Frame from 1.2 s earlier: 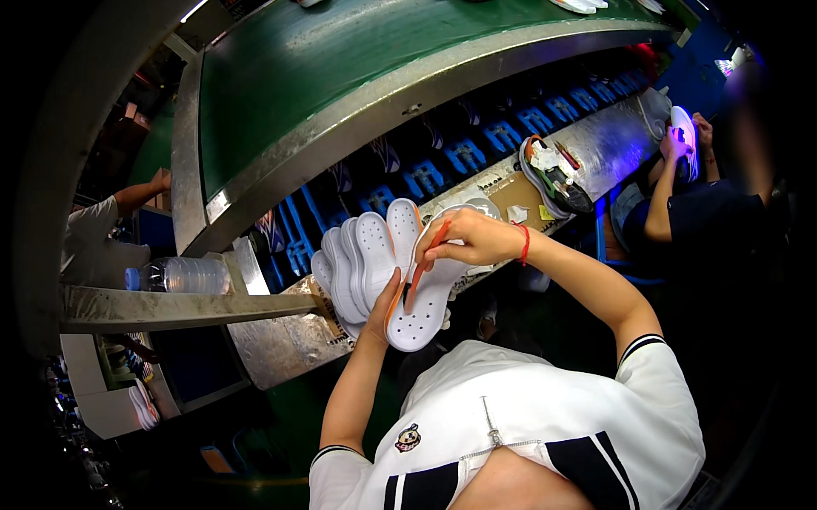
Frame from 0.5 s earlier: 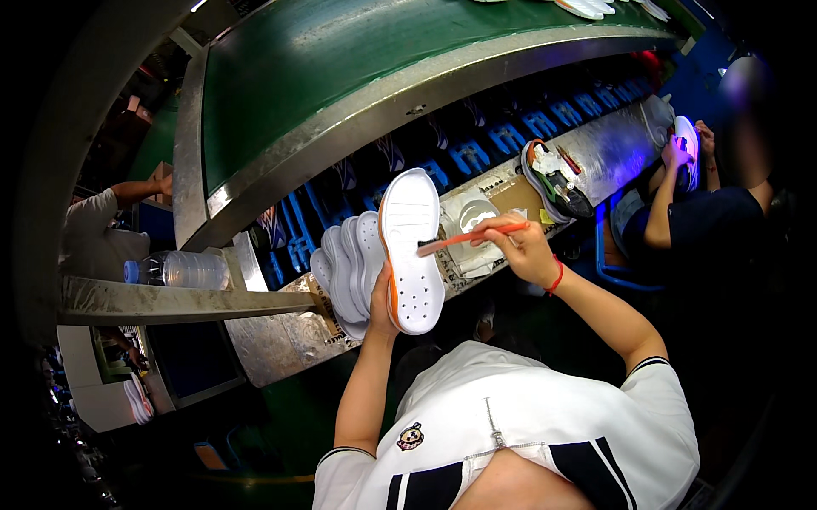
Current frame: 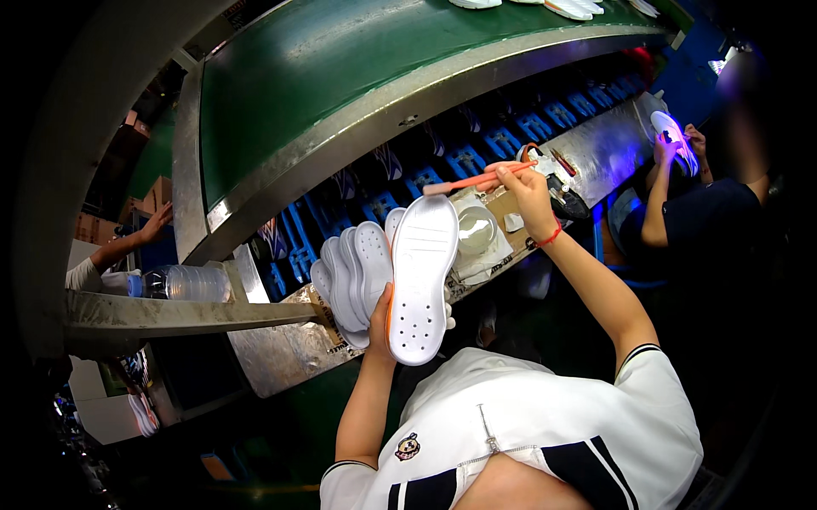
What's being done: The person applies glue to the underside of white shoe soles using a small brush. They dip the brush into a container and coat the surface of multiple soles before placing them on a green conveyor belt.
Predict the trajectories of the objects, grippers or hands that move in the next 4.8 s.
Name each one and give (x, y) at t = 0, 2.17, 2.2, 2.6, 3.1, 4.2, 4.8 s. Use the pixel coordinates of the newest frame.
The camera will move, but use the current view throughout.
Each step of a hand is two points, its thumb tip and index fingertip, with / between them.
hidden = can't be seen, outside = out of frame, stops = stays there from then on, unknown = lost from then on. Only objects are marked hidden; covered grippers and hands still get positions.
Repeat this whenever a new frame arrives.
orange-handled glue brush: (477, 178) (512, 256) (511, 257) (496, 229) (492, 227) (462, 190) (449, 291)
white and orange shoe sole: (421, 279) (298, 2) (298, 2) (298, 2) hidden hidden hidden
white and orange shoe sole: (374, 268) (373, 281) (373, 282) (384, 274) (391, 285) (412, 281) (389, 255)
left hand: (389, 283)/(432, 274) (375, 257)/(388, 246) (375, 258)/(387, 249) (365, 250)/(370, 245) (364, 302)/(380, 286) (378, 282)/(423, 280) (365, 263)/(391, 249)
right hand: (497, 171)/(483, 177) (531, 254)/(519, 257) (531, 255)/(519, 257) (515, 220)/(504, 223) (504, 215)/(497, 220) (482, 183)/(474, 184) (466, 282)/(458, 280)

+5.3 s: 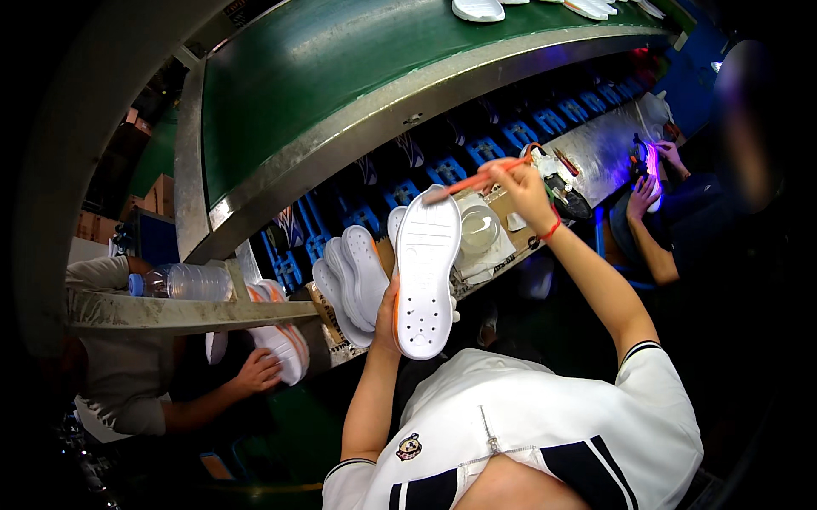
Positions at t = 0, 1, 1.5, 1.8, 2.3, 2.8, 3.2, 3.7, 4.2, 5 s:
orange-handled glue brush: (475, 180) (455, 253) (493, 148) (505, 179) (517, 262) (504, 221) (499, 224) (469, 226) (462, 202) (465, 291)
white and orange shoe sole: (425, 272) (407, 260) (419, 261) (377, 160) (312, 9) (312, 9) (312, 9) (312, 9) (312, 9) hidden
white and orange shoe sole: (366, 273) (366, 273) (366, 273) (366, 273) (370, 279) (367, 274) (388, 282) (418, 282) (424, 286) (404, 251)
left hand: (392, 275)/(439, 270) (378, 271)/(407, 256) (374, 272)/(414, 256) (256, 38)/(311, 26) (360, 270)/(375, 256) (343, 258)/(349, 249) (367, 313)/(380, 293) (389, 280)/(423, 281) (393, 279)/(439, 282) (382, 258)/(408, 246)
right hand: (493, 169)/(481, 173) (475, 237)/(463, 244) (519, 139)/(501, 140) (535, 168)/(516, 170) (538, 252)/(525, 255) (517, 213)/(509, 216) (511, 215)/(503, 220) (490, 211)/(476, 217) (477, 193)/(467, 196) (480, 284)/(471, 285)

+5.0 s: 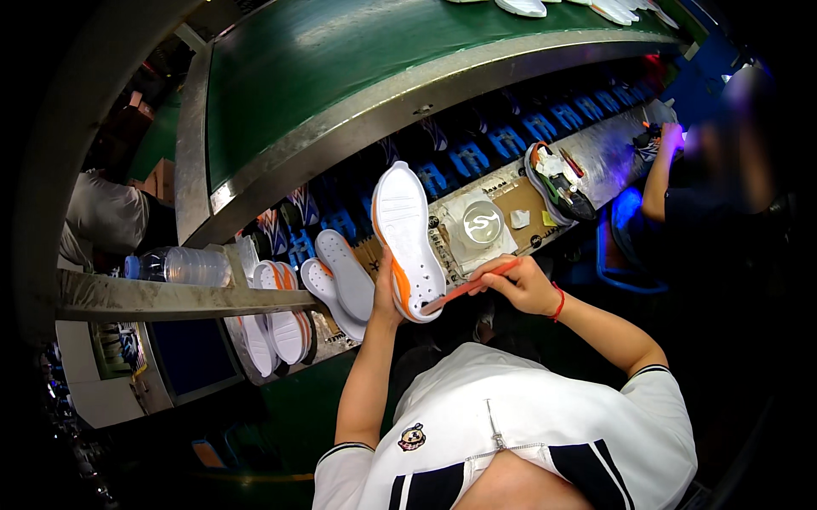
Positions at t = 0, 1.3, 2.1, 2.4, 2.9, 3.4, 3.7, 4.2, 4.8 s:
orange-handled glue brush: (470, 286) (463, 292) (502, 148) (512, 248) (495, 225) (490, 217) (500, 221) (472, 220) (456, 194)
white and orange shoe sole: (407, 242) (379, 236) (327, 53) outside outside outside hidden hidden hidden
white and orange shoe sole: (347, 274) (347, 274) (347, 274) (347, 274) (345, 281) (378, 273) (392, 276) (406, 278) (414, 283)
left hand: (384, 248)/(411, 237) (364, 246)/(381, 230) (258, 13)/(299, 9) (366, 262)/(382, 234) (347, 258)/(348, 258) (370, 292)/(376, 277) (390, 311)/(388, 281) (377, 282)/(407, 278) (375, 277)/(428, 281)
right hand: (485, 279)/(476, 280) (476, 291)/(468, 285) (533, 153)/(514, 149) (534, 242)/(519, 245) (514, 217)/(503, 219) (502, 208)/(496, 211) (517, 211)/(506, 214) (495, 203)/(479, 211) (470, 185)/(462, 188)

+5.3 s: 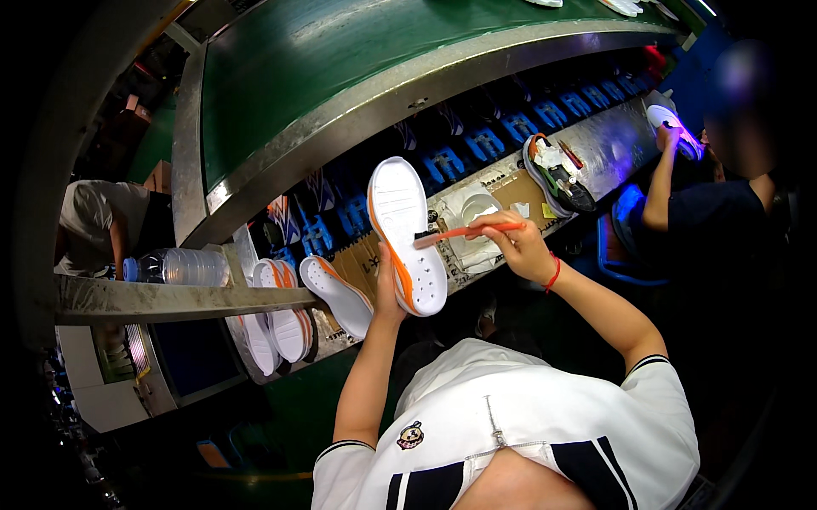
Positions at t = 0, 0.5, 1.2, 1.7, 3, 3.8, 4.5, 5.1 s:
orange-handled glue brush: (467, 231) (461, 207) (463, 160) (450, 278) (507, 233) (491, 205) (466, 206) (477, 166)
white and orange shoe sole: (406, 237) (413, 248) (412, 261) (358, 238) (290, 7) stops
white and orange shoe sole: (338, 296) (338, 296) (338, 296) (338, 296) (338, 296) (353, 274) (419, 261) (419, 259)
left hand: (378, 247)/(406, 232) (381, 251)/(419, 241) (380, 261)/(431, 256) (345, 248)/(369, 228) (375, 273)/(390, 236) (334, 278)/(338, 262) (391, 268)/(433, 269) (381, 266)/(433, 266)
right hand: (487, 231)/(476, 227) (482, 191)/(470, 199) (481, 151)/(472, 152) (471, 275)/(462, 271) (528, 219)/(512, 227) (501, 196)/(497, 204) (484, 189)/(470, 196) (494, 161)/(485, 161)

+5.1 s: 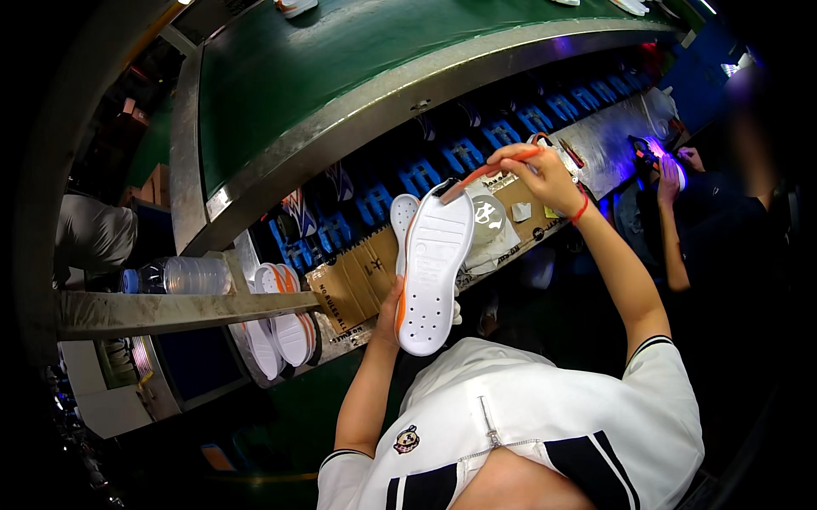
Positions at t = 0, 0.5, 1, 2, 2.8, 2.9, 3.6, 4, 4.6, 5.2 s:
orange-handled glue brush: (488, 170) (476, 255) (488, 172) (464, 181) (487, 226) (506, 210) (522, 239) (501, 212) (507, 217) (463, 211)
white and orange shoe sole: (433, 268) (417, 254) (432, 270) (430, 267) (407, 245) (411, 234) outside outside hidden hidden
white and orange shoe sole: (402, 227) (402, 227) (402, 227) (402, 227) hidden hidden (408, 248) (374, 274) (375, 296) (430, 285)
left hand: (390, 273)/(443, 271) (388, 264)/(420, 253) (398, 277)/(440, 270) (398, 276)/(443, 266) (367, 243)/(392, 218) (356, 220)/(386, 191) (414, 236)/(422, 233) (376, 290)/(356, 275) (358, 316)/(369, 298) (397, 283)/(445, 286)
right hand: (505, 164)/(495, 164) (494, 243)/(482, 248) (511, 163)/(499, 166) (488, 160)/(475, 166) (527, 217)/(505, 223) (549, 203)/(525, 205) (549, 232)/(532, 235) (515, 207)/(507, 207) (523, 207)/(512, 211) (470, 209)/(460, 212)

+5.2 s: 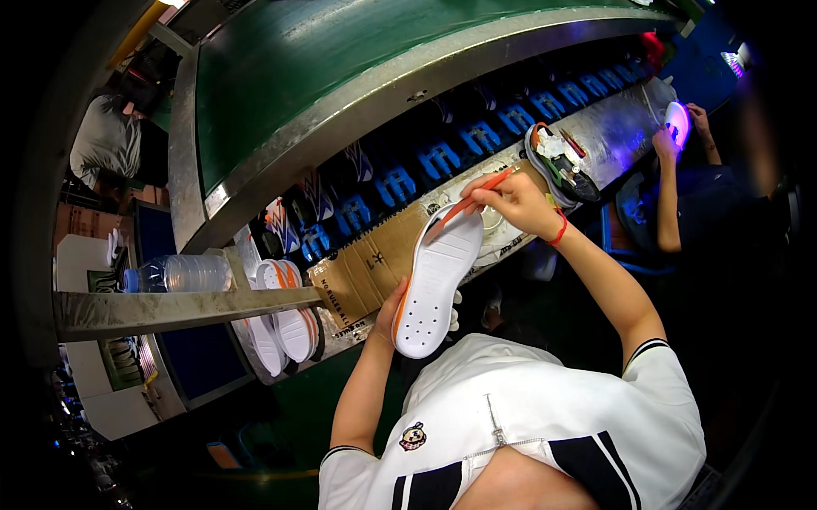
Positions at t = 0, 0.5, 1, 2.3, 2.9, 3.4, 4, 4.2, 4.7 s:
orange-handled glue brush: (468, 201) (488, 173) (471, 270) (459, 254) (523, 107) (514, 226) (462, 258) (468, 262) (427, 265)
white and orange shoe sole: (435, 278) (436, 266) (409, 241) (390, 234) (389, 162) outside stops
stack of white and orange soles: (287, 311) (287, 311) (287, 311) (287, 311) (287, 311) (287, 311) (293, 307) (313, 347) (388, 240)
left hand: (402, 275)/(451, 278) (401, 271)/(450, 268) (384, 256)/(416, 242) (370, 253)/(393, 235) (337, 161)/(388, 132) (392, 251)/(395, 239) (305, 343)/(303, 339) (333, 381)/(328, 375) (405, 292)/(404, 281)
right hand: (476, 199)/(466, 202) (504, 169)/(497, 167) (488, 255)/(478, 258) (479, 233)/(467, 243) (554, 105)/(530, 102) (534, 213)/(520, 219) (479, 239)/(470, 247) (484, 246)/(475, 254) (443, 247)/(433, 256)

